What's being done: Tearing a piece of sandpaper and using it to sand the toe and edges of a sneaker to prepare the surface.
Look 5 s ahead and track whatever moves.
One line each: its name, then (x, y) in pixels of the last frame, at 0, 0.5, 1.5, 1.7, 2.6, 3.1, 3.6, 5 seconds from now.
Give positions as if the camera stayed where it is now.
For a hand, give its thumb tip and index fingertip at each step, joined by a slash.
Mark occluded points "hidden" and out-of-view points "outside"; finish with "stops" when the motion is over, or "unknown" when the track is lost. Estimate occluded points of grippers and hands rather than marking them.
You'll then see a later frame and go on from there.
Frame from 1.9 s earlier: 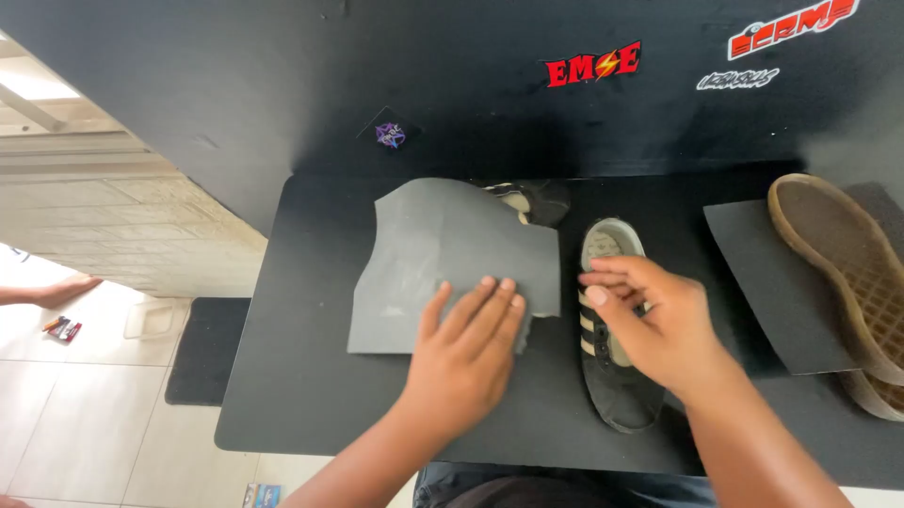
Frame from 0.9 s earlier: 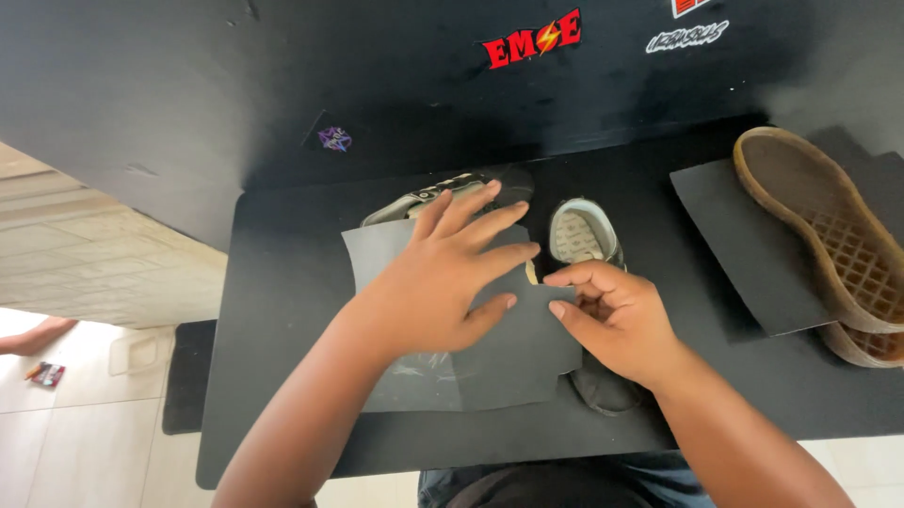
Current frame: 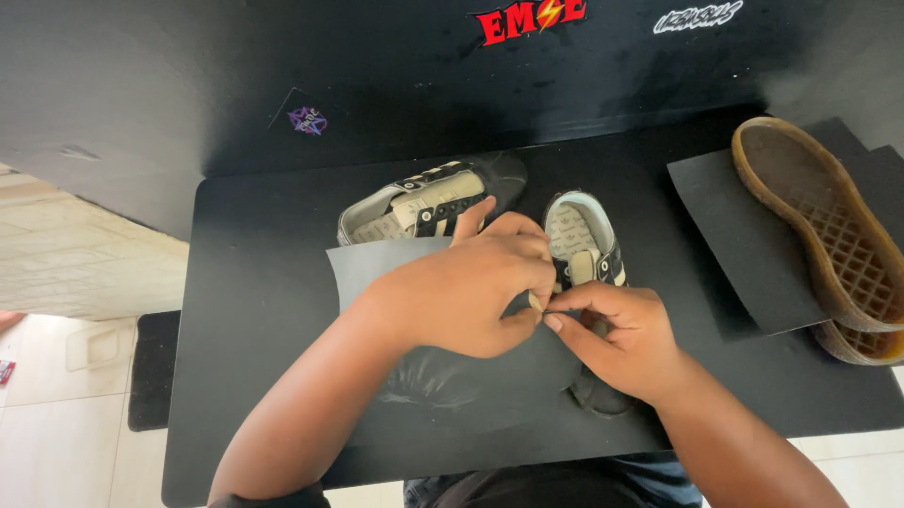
large gray sandpaper sheet: (452, 367) (453, 362) (458, 367) (459, 368) (459, 375) (463, 379) (467, 390) (472, 389)
left hand: (531, 311)/(532, 317) (533, 305)/(530, 319) (541, 329)/(520, 330) (538, 331)/(515, 330) (544, 345)/(523, 337) (544, 353)/(526, 351) (543, 358)/(540, 355) (540, 348)/(532, 340)
right hand: (553, 318)/(548, 312) (555, 318)/(553, 318) (554, 322)/(549, 322) (556, 335)/(557, 319) (554, 343)/(551, 334) (547, 339)/(547, 339) (549, 353)/(548, 343) (552, 344)/(557, 321)

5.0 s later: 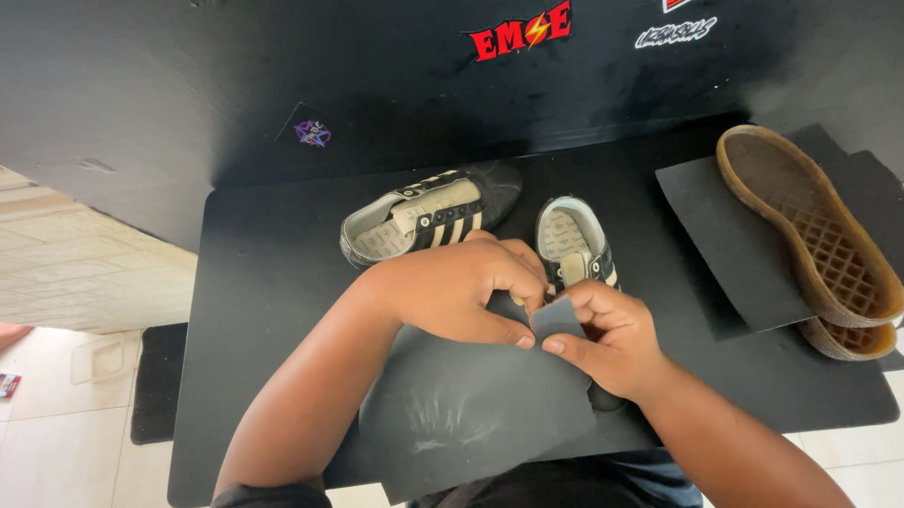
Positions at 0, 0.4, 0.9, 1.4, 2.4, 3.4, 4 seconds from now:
large gray sandpaper sheet: (469, 381) (470, 381) (465, 382) (466, 382) (464, 386) (481, 384) (487, 385)
left hand: (532, 339)/(525, 332) (532, 343)/(502, 316) (545, 296)/(522, 309) (545, 292)/(544, 321) (560, 290)/(536, 310) (553, 288)/(536, 307) (575, 291)/(544, 319)
right hand: (547, 340)/(551, 318) (551, 323)/(559, 334) (558, 312)/(560, 338) (555, 310)/(557, 342) (562, 301)/(557, 329) (573, 299)/(566, 317) (579, 303)/(579, 318)

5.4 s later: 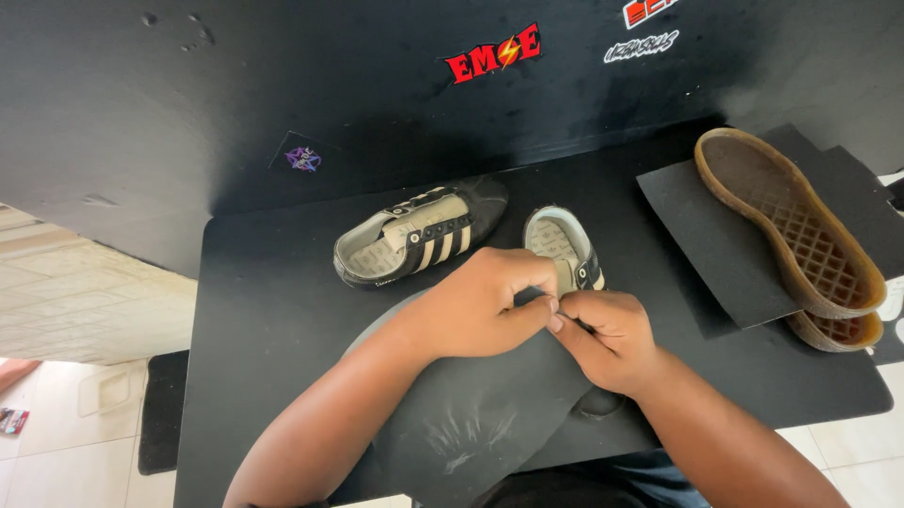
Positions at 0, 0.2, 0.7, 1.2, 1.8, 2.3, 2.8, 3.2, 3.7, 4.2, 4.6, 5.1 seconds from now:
left hand: (543, 289)/(529, 318) (547, 289)/(530, 315) (547, 297)/(534, 310) (534, 295)/(534, 311) (536, 293)/(530, 315) (540, 298)/(501, 309) (535, 291)/(503, 310) (534, 291)/(502, 310) (533, 290)/(501, 312) (523, 318)/(489, 314) (518, 322)/(481, 324) (530, 329)/(491, 332)
right hand: (555, 310)/(563, 339) (555, 305)/(564, 336) (539, 317)/(557, 327) (547, 311)/(556, 336) (543, 320)/(557, 328) (541, 315)/(551, 332) (543, 319)/(545, 329) (546, 322)/(543, 326) (543, 325)/(540, 326) (546, 318)/(545, 319) (558, 307)/(550, 291) (543, 316)/(560, 323)

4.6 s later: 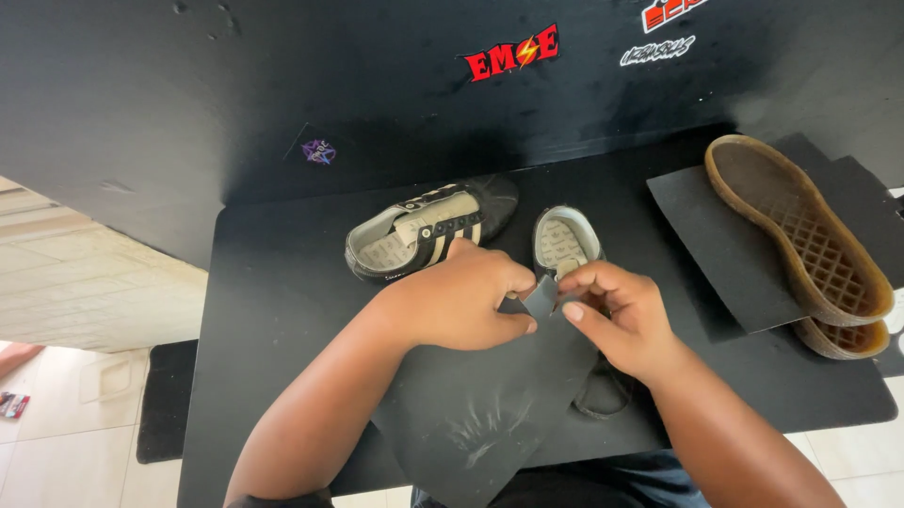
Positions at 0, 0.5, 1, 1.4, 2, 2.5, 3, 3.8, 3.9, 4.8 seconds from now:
large gray sandpaper sheet: (480, 388) (482, 391) (484, 393) (483, 395) (486, 394) (485, 384) (477, 333) (457, 280) (447, 267) (458, 272)
left hand: (528, 316)/(492, 317) (540, 324)/(502, 325) (543, 318)/(514, 331) (539, 320)/(525, 327) (539, 319)/(530, 322) (540, 311)/(537, 281) (425, 266)/(378, 240) (359, 269)/(348, 275) (352, 274)/(341, 284) (385, 303)/(364, 291)
right hand: (567, 303)/(560, 288) (552, 312)/(569, 319) (553, 299)/(573, 318) (557, 297)/(569, 315) (558, 290)/(567, 310) (565, 279)/(577, 296) (614, 274)/(614, 287) (601, 279)/(601, 292) (610, 267)/(604, 283) (641, 237)/(634, 264)

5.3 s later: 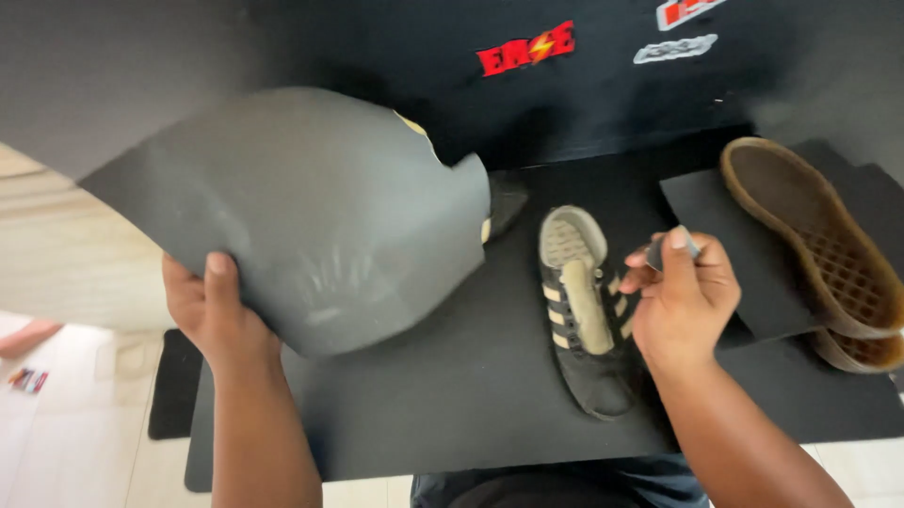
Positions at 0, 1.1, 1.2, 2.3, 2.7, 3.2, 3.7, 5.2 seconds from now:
large gray sandpaper sheet: (299, 209) (236, 201) (257, 201) stops
small gray sandpaper piece: (664, 251) (624, 264) (625, 264) (639, 253) (648, 253) (632, 259) (627, 259) (741, 256)
left hand: (214, 247)/(195, 226) (174, 242)/(148, 245) (186, 239)/(158, 237) (497, 285)/(528, 254) (520, 358)/(522, 301) (530, 426)/(527, 351) (481, 299)/(490, 264) (535, 360)/(535, 336)
right hand: (677, 236)/(667, 247) (632, 252)/(624, 261) (631, 252)/(623, 261) (664, 237)/(641, 244) (671, 239)/(658, 247) (653, 248)/(641, 256) (649, 246)/(637, 254) (768, 261)/(742, 261)

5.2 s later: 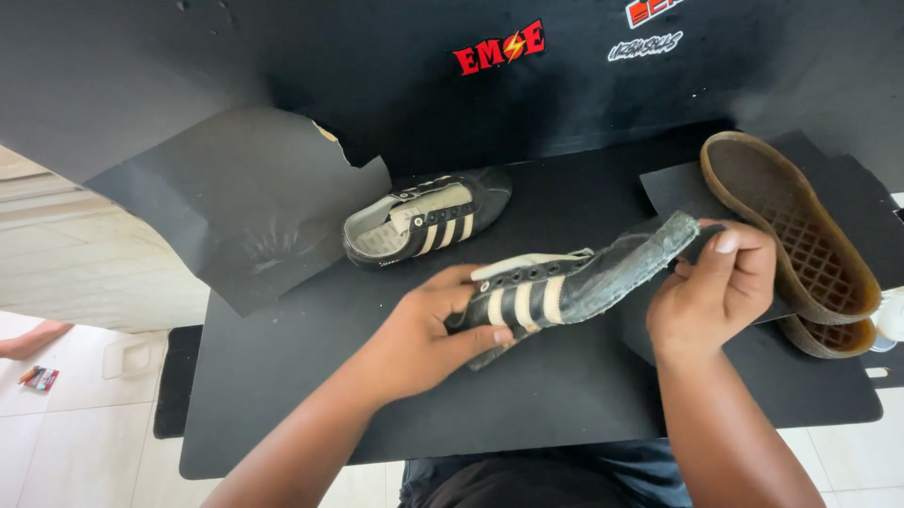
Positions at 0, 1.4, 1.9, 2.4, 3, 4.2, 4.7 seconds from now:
small gray sandpaper piece: (706, 236) (646, 246) (608, 266) (599, 254) (588, 239) (592, 262) (579, 273)
black sneaker with cream stripes: (565, 292) (530, 328) (516, 358) (502, 369) (504, 381) (513, 379) (513, 378)
left hand: (505, 335)/(507, 314) (490, 349)/(517, 313) (480, 332)/(533, 333) (482, 361)/(541, 326) (495, 353)/(534, 328) (502, 346)/(543, 331) (506, 341)/(546, 327)
right hand: (730, 239)/(708, 241) (636, 232)/(626, 237) (594, 257)/(591, 254) (589, 251)/(607, 265) (582, 250)/(585, 246) (597, 273)/(603, 265) (588, 291)/(589, 281)

